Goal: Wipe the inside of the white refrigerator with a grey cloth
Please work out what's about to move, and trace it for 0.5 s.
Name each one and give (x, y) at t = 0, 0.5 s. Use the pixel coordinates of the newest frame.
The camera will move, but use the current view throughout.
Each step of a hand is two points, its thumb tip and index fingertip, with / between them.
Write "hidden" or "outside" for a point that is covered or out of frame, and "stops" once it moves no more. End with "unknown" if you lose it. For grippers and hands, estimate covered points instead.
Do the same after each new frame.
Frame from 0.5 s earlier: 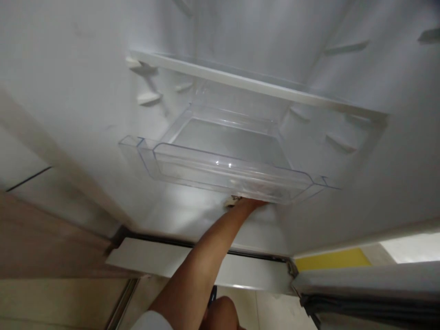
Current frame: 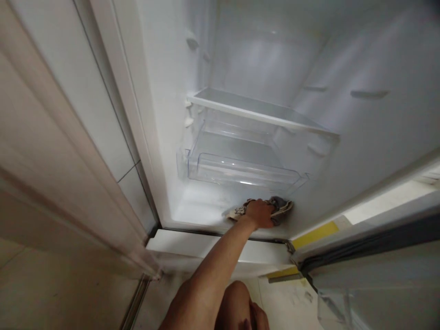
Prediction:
grey patterned cloth: (269, 208) (265, 226)
left hand: (276, 222)/(272, 212) (270, 244)/(270, 231)

